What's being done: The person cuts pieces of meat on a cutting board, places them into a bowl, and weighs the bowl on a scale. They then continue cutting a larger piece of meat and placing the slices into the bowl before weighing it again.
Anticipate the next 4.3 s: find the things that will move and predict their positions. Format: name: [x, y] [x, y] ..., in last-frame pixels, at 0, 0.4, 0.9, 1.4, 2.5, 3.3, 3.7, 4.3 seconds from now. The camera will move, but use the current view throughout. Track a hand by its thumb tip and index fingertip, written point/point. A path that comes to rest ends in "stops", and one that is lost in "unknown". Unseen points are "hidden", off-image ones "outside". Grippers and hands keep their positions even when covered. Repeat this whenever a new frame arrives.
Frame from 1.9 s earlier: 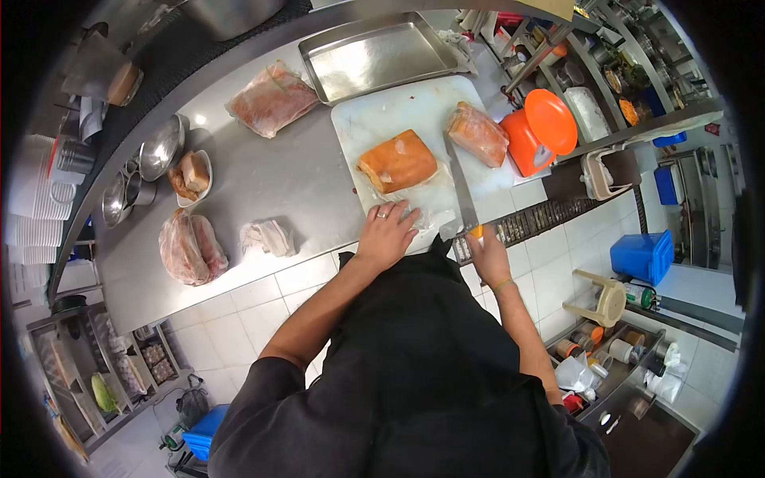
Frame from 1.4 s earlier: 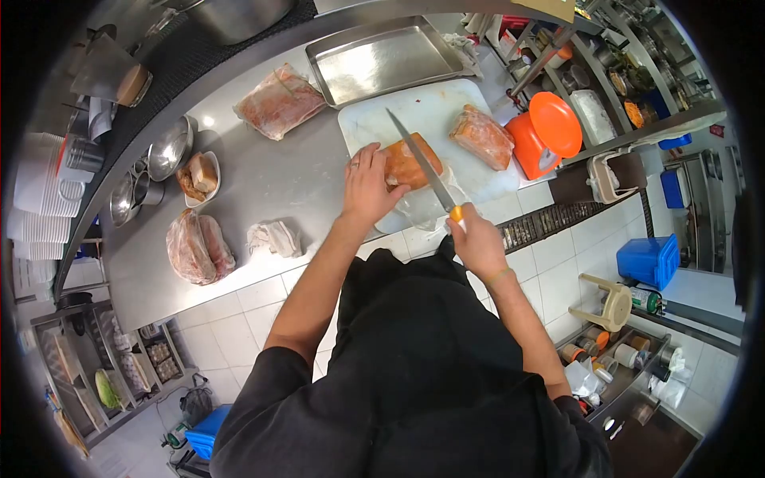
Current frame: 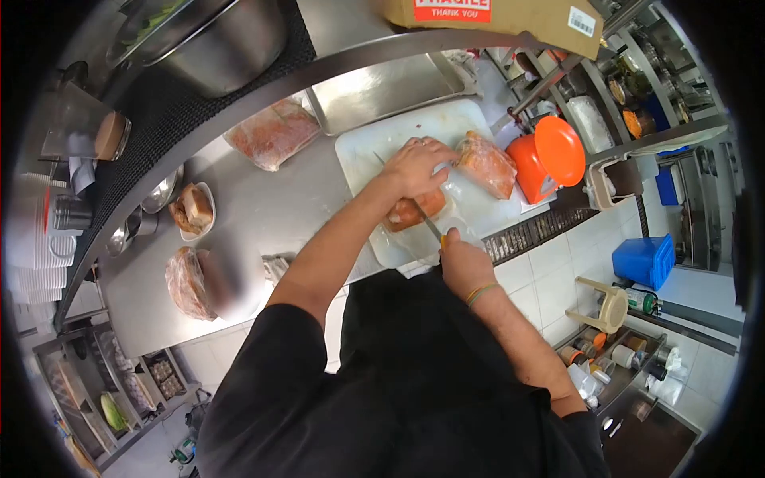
knife with yellow and white handle: [427, 220] [426, 221] [421, 218] [408, 204] [447, 182] [634, 231] [625, 242] [615, 199]
small block of meat: [402, 215] [402, 215] [402, 215] [402, 215] [398, 188] [374, 186] stops
left hand: [445, 174]/[452, 158] [446, 173]/[446, 162] [441, 167]/[451, 149] [441, 165]/[448, 142] [417, 195]/[394, 151] [581, 166]/[578, 134] [638, 186]/[640, 161] [628, 105]/[625, 98]
right hand: [445, 253]/[452, 246] [441, 251]/[451, 248] [441, 246]/[445, 244] [425, 229]/[427, 226] [478, 200]/[479, 193] [638, 253]/[640, 254] [629, 265]/[630, 266] [621, 219]/[620, 218]

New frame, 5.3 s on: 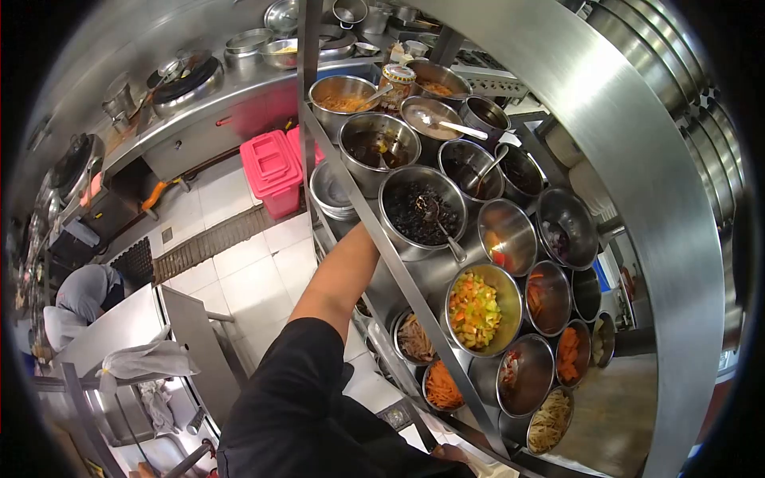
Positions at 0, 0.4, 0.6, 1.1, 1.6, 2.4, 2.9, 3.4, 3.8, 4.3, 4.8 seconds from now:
knife with yellow and white handle: hidden hidden [421, 454] outside outside outside outside outside outside outside outside
steel bowl: hidden [369, 224] [354, 363] outside outside outside stops
left hand: [407, 218]/[402, 207] [386, 255]/[381, 245] [360, 385]/[354, 382] outside outside outside outside outside outside outside outside
right hand: [428, 456]/[441, 452] [436, 464]/[441, 460] [430, 471]/[437, 466] outside outside outside outside outside outside outside outside

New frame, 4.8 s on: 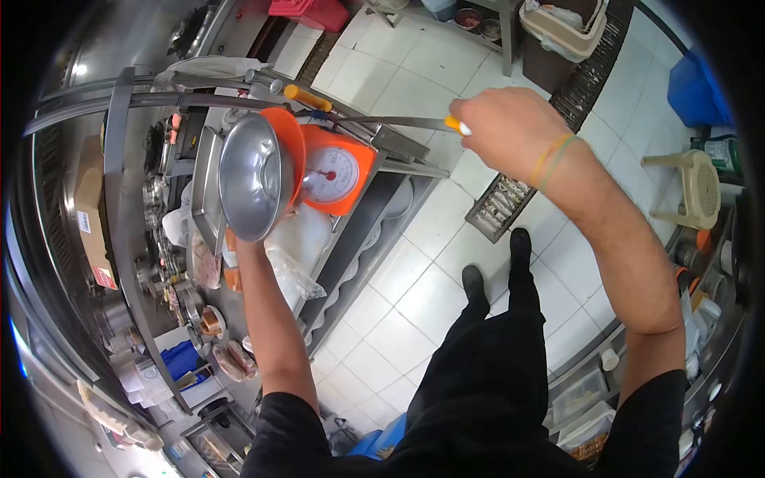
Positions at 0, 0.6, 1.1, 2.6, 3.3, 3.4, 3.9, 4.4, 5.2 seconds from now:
knife with yellow and white handle: [412, 122] [348, 107] [352, 97] [459, 229] [482, 233] [480, 233] [480, 236] [469, 257] [475, 265]
orange kitchen scale: [324, 168] [324, 168] [321, 153] [311, 165] stops
left hand: [292, 180]/[276, 170] [284, 190]/[267, 180] [314, 193]/[301, 175] [257, 166]/[256, 150] [257, 157]/[257, 139] [258, 158]/[259, 140] [233, 214]/[224, 200] [252, 214]/[245, 199] [256, 160]/[259, 139]
right hand: [475, 135]/[475, 128] [398, 108]/[393, 107] [399, 106]/[397, 107] [485, 271]/[493, 264] [502, 278]/[507, 274] [500, 279]/[505, 276] [499, 282]/[503, 278] [485, 300]/[490, 297] [490, 305]/[496, 301]

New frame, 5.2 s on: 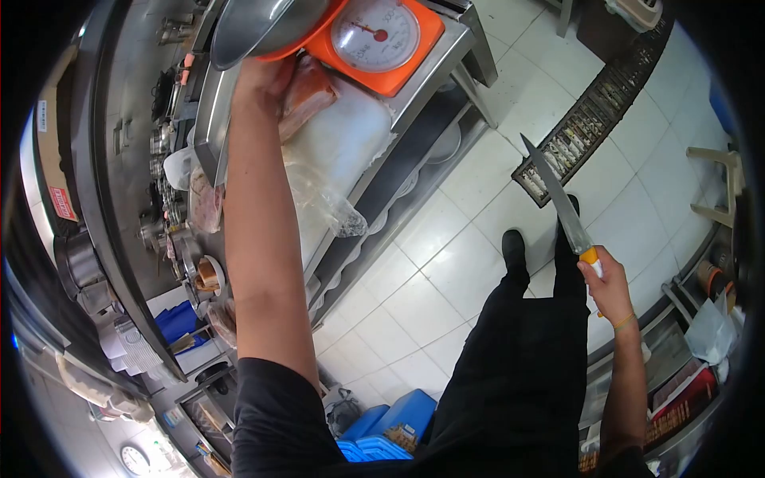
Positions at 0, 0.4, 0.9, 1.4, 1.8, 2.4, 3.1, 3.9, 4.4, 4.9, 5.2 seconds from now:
knife with yellow and white handle: [564, 212] [562, 213] [558, 214] [557, 210] [558, 209] [553, 208] [555, 208] [553, 206] [566, 223] [618, 265] [670, 299]
right hand: [582, 264]/[586, 261] [577, 265]/[584, 262] [575, 265]/[582, 261] [575, 262]/[582, 260] [577, 261]/[584, 257] [572, 260]/[579, 256] [573, 260]/[581, 256] [572, 259]/[579, 255] [580, 273]/[586, 269] [628, 315]/[630, 311] [676, 335]/[677, 331]

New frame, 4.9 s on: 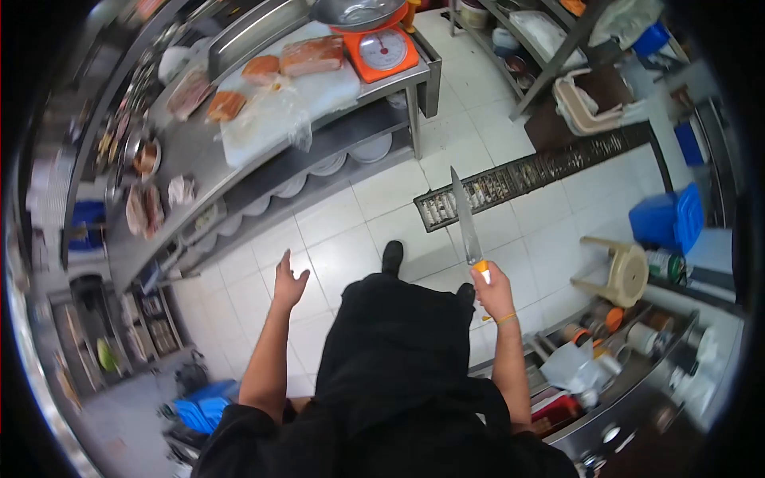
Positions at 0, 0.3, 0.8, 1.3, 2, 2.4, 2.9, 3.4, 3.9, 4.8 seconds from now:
knife with yellow and white handle: [469, 233] [513, 273] [540, 274] [539, 264] [524, 211] [503, 179] [498, 154] [420, 132] [432, 173] [338, 118]
clear plastic wrap: [270, 117] [270, 117] [270, 117] [270, 117] [270, 117] [270, 117] [270, 117] [272, 113] [199, 87] [163, 163]
left hand: [308, 272]/[286, 249] [352, 336]/[324, 321] [377, 370]/[349, 362] [379, 338]/[350, 328] [399, 59]/[381, 47] [399, 54]/[375, 38] [304, 92]/[263, 82] [269, 93]/[267, 90] [191, 94]/[196, 92] [203, 113]/[206, 86]
right hand: [473, 272]/[476, 273] [520, 306]/[522, 307] [547, 304]/[548, 304] [548, 297]/[549, 294] [527, 246]/[530, 251] [510, 212]/[514, 219] [508, 187]/[512, 191] [428, 164]/[435, 170] [440, 213]/[445, 220] [350, 149]/[360, 143]

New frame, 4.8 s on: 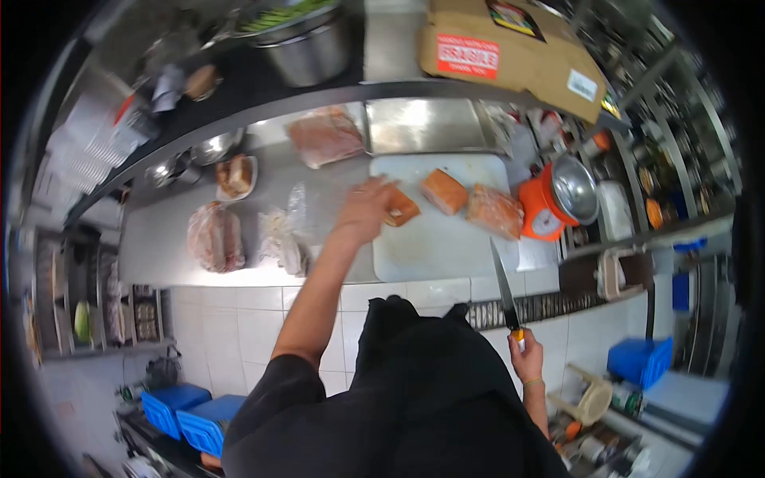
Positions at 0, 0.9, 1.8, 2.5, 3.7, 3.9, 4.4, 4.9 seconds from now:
knife with yellow and white handle: [507, 301] [479, 255] [493, 282] [490, 281] [483, 282] [484, 282] [480, 275] [483, 296]
small block of meat: [398, 208] [398, 214] [392, 225] [392, 225] [405, 225] [413, 231] [424, 247] [418, 236]
steel bowl: [216, 147] [216, 147] [210, 157] [255, 169] [316, 201] stops
left hand: [378, 212]/[394, 182] [407, 230]/[384, 215] [235, 133]/[230, 129] [268, 205]/[272, 207] [413, 226]/[398, 211] [407, 222]/[414, 220] [415, 229]/[437, 249] [416, 220]/[402, 217]
right hand: [512, 337]/[517, 333] [499, 293]/[508, 285] [497, 319]/[506, 316] [496, 320]/[504, 318] [495, 322]/[503, 318] [494, 320]/[502, 317] [494, 314]/[502, 310] [485, 311]/[492, 306]

